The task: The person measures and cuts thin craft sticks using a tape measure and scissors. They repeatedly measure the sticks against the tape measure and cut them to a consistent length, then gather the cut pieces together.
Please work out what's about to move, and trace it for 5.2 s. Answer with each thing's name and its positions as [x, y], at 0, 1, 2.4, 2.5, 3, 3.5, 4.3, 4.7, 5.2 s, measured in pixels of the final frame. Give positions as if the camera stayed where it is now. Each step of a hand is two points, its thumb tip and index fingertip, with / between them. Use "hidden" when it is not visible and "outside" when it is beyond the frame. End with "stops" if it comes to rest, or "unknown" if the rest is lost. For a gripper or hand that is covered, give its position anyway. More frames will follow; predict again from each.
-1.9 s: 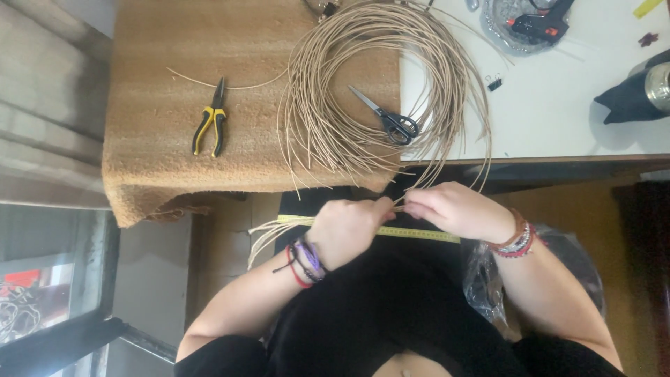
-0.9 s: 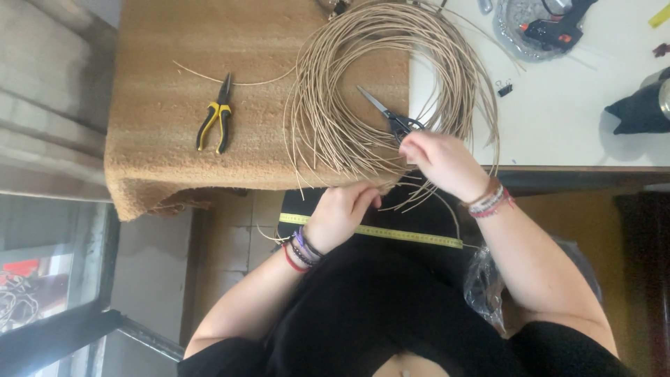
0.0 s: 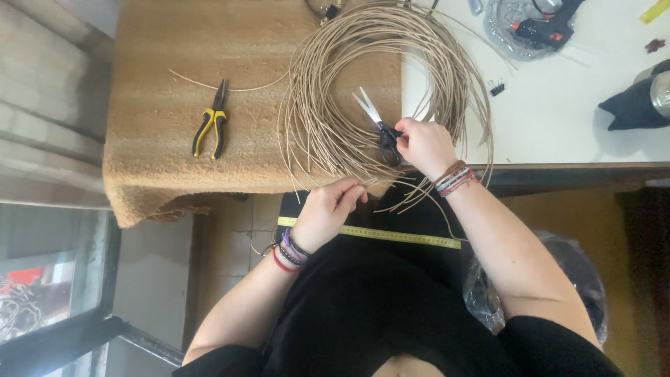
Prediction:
black-handled scissors: [383, 130] [407, 210] [386, 122] stops
bundle of thin tan craft sticks: [325, 209] [324, 211] [329, 216] [327, 212] [357, 199] [374, 201] [390, 229] [350, 217] [353, 237]
left hand: [361, 188]/[364, 201] [362, 189]/[366, 199] [369, 205]/[372, 222] [360, 197]/[366, 215] [370, 168]/[385, 174] [385, 172]/[400, 177] [405, 252]/[410, 182] [300, 217]/[298, 219] [400, 249]/[396, 213]
right hand: [399, 142]/[399, 130] [408, 239]/[393, 220] [398, 139]/[400, 135] [393, 151]/[390, 145] [383, 203]/[376, 207] [382, 189]/[371, 187] [404, 224]/[404, 233] [470, 239]/[481, 252] [400, 237]/[389, 235]

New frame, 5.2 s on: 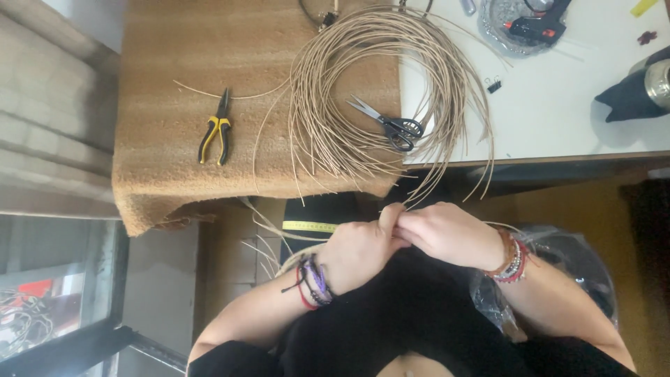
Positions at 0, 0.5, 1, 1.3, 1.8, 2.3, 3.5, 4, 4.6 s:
black-handled scissors: [389, 126] [389, 126] [389, 126] [384, 120] [442, 160] [407, 201] [388, 122] stops
bundle of thin tan craft sticks: [356, 235] [348, 199] [340, 210] [324, 206] [319, 199] [344, 215] [332, 207] [357, 196] [368, 201]
left hand: [403, 244]/[397, 209] [310, 203]/[318, 200] [376, 200]/[375, 200] [359, 188]/[360, 203] [348, 178]/[353, 197] [380, 196]/[381, 217] [359, 192]/[367, 212] [359, 168]/[376, 171] [369, 167]/[390, 175]
right hand: [403, 233]/[392, 231] [453, 195]/[433, 194] [395, 171]/[394, 178] [398, 138]/[396, 117] [445, 173]/[429, 161] [402, 236]/[401, 218] [397, 139]/[387, 153] [378, 201]/[378, 207] [376, 195]/[364, 205]

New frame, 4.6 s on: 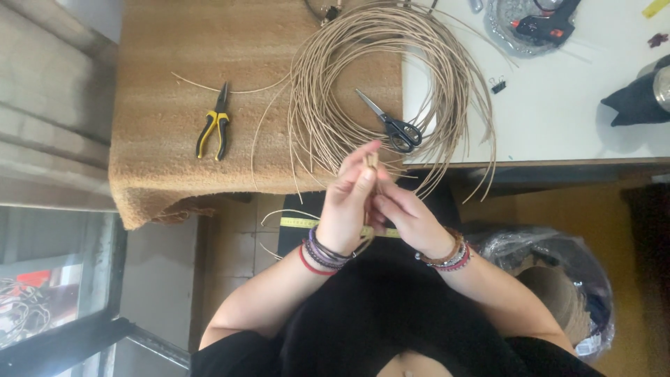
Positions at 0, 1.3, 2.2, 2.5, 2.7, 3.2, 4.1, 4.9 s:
black-handled scissors: [392, 124] [392, 124] [392, 124] [392, 124] [392, 124] [393, 121] [403, 201] [441, 179]
bundle of thin tan craft sticks: [368, 204] [342, 200] [364, 198] [349, 199] [355, 209] [327, 204] [337, 209] [358, 195]
left hand: [370, 170]/[392, 178] [321, 202]/[313, 198] [358, 205]/[354, 200] [354, 213]/[350, 188] [401, 208]/[393, 173] [361, 185]/[359, 195] [377, 193]/[376, 202] [375, 190]/[380, 208]
right hand: [377, 198]/[365, 207] [470, 212]/[480, 228] [438, 200]/[416, 187] [427, 193]/[413, 191] [395, 198]/[392, 195] [403, 140]/[404, 115] [401, 230]/[390, 216] [430, 204]/[427, 179]

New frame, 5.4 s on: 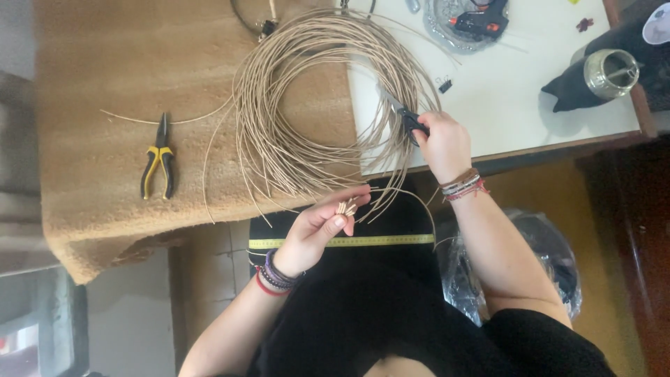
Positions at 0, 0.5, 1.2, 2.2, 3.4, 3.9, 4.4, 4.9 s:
bundle of thin tan craft sticks: [340, 213] [349, 189] [375, 119] [275, 31] stops
yellow tape measure: [345, 242] [345, 242] [345, 242] [345, 231] [372, 272] [440, 267] [484, 253] [479, 228]
single thin tan strand: hidden hidden hidden hidden [358, 239] [494, 212] hidden hidden
left hand: [347, 216]/[355, 236] [350, 182]/[363, 198] [278, 213]/[289, 198] [351, 217]/[357, 207] [359, 284]/[364, 277] [429, 271]/[436, 273] [483, 252]/[487, 257] [489, 217]/[501, 220]
right hand: [414, 133]/[419, 122] [364, 200]/[360, 183] [497, 120]/[490, 104] [388, 176]/[386, 161] [378, 249]/[367, 255] [508, 226]/[503, 225] [459, 207]/[463, 194] [503, 252]/[492, 252]

